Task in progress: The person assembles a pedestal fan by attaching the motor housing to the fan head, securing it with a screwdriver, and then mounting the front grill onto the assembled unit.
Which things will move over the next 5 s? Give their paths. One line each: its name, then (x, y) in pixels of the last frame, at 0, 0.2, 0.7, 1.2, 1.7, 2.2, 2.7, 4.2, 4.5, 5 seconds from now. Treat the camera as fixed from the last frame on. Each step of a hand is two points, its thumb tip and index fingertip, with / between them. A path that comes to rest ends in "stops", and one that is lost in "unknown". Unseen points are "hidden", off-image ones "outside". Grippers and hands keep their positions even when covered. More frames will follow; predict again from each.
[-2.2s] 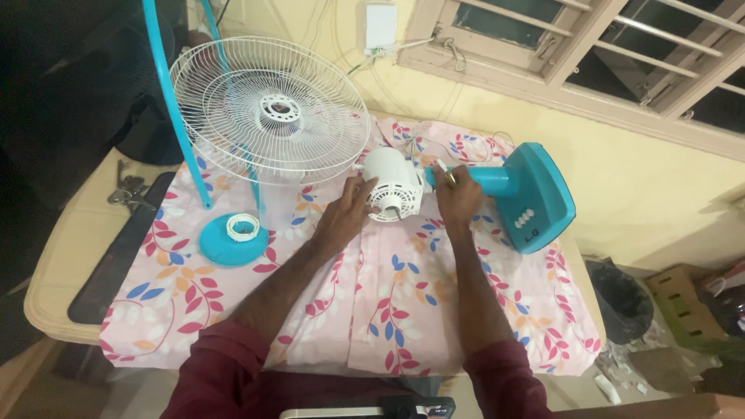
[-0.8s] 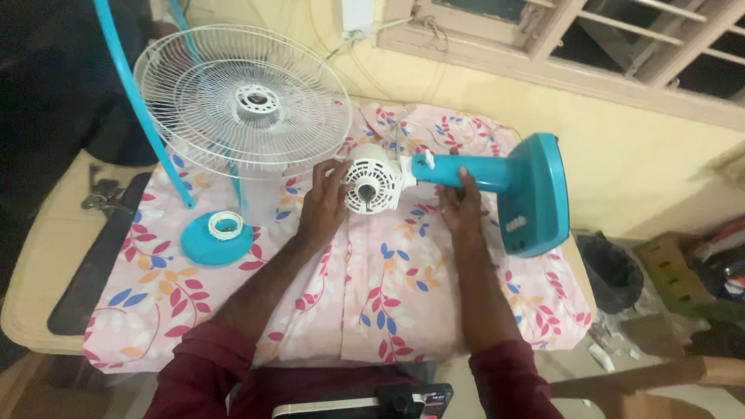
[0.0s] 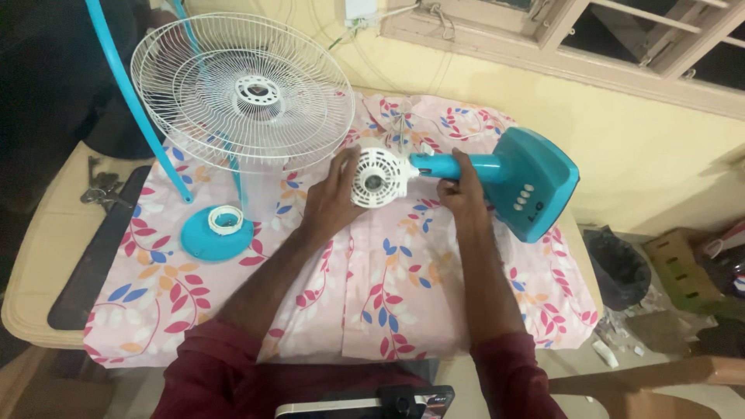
left hand: (377, 202)/(357, 149) (377, 200)/(364, 152) (373, 198)/(360, 150) (372, 195)/(352, 145) (376, 202)/(355, 147) (385, 191)/(354, 145) (376, 188)/(353, 145) (386, 207)/(368, 157) (385, 204)/(369, 155) (393, 198)/(372, 158)
right hand: (456, 151)/(460, 165) (461, 145)/(457, 168) (444, 210)/(453, 196) (380, 198)/(388, 147) (388, 192)/(394, 149) (392, 188)/(393, 149) (401, 190)/(406, 154) (406, 183)/(403, 169) (411, 177)/(405, 164) (410, 172)/(394, 163)

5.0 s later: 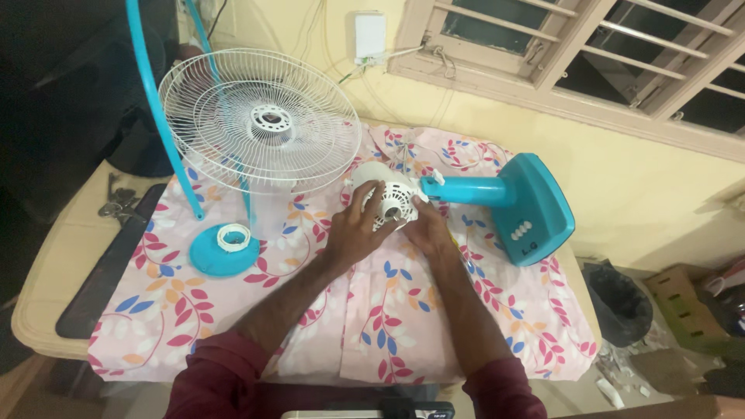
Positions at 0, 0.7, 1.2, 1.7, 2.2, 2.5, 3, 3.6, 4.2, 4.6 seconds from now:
teal fan body with white motor housing: (466, 190) (473, 192) (472, 198) (477, 205) (474, 182) (475, 180) (471, 192) stops
left hand: (400, 223)/(381, 185) (395, 223)/(380, 188) (397, 241)/(377, 185) (392, 243)/(357, 178) (377, 220)/(359, 178) (365, 211)/(365, 188) (366, 212)/(361, 181) (373, 209)/(362, 166) (387, 219)/(367, 167) (388, 220)/(367, 167)
right hand: (415, 199)/(400, 189) (440, 183)/(410, 179) (431, 185)/(427, 182) (437, 183)/(425, 186) (453, 182)/(431, 182) (447, 182)/(431, 179) (429, 187)/(432, 182) (431, 181)/(433, 182) (435, 181)/(433, 180) (437, 183)/(434, 179)

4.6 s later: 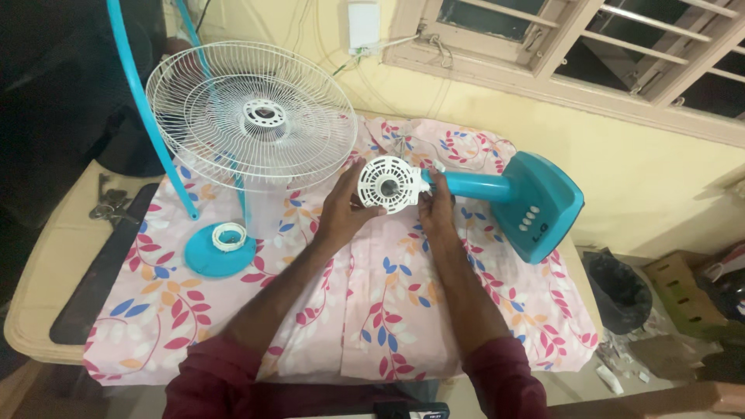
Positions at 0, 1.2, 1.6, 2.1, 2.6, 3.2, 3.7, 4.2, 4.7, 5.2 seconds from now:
white wire fan grill with perforated hub: (262, 113) (262, 113) (264, 114) (310, 96) (341, 68) (395, 77) (403, 127) (390, 148) (385, 155) (386, 154)
left hand: (383, 212)/(361, 159) (349, 189)/(335, 156) (304, 180)/(308, 171) (331, 175)/(336, 169) (353, 176)/(354, 174) (330, 175)/(323, 160) (389, 260)/(390, 256) (386, 261)/(386, 256) (406, 256)/(394, 222) (385, 196)/(382, 166)
right hand: (433, 174)/(430, 170) (434, 171)/(431, 171) (433, 171)/(431, 170) (435, 172)/(433, 170) (435, 171)/(434, 170) (435, 172)/(434, 171) (435, 171)/(430, 170) (436, 169)/(426, 168) (442, 168)/(428, 166) (451, 163)/(431, 162)

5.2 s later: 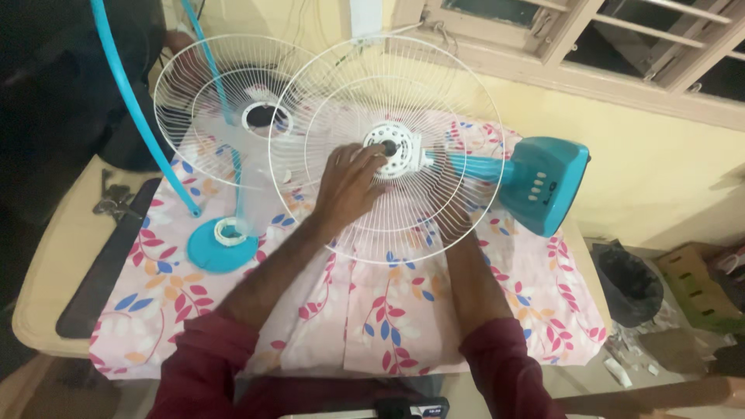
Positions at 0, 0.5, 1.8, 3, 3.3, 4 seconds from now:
left hand: (388, 192)/(385, 162) (391, 171)/(394, 144) (403, 171)/(408, 125) (402, 170)/(407, 126) (401, 170)/(405, 127) (401, 177)/(408, 128)
right hand: (456, 158)/(436, 156) (461, 150)/(435, 151) (484, 199)/(496, 167) (490, 163)/(497, 134) (496, 152)/(504, 124) (494, 138)/(501, 120)

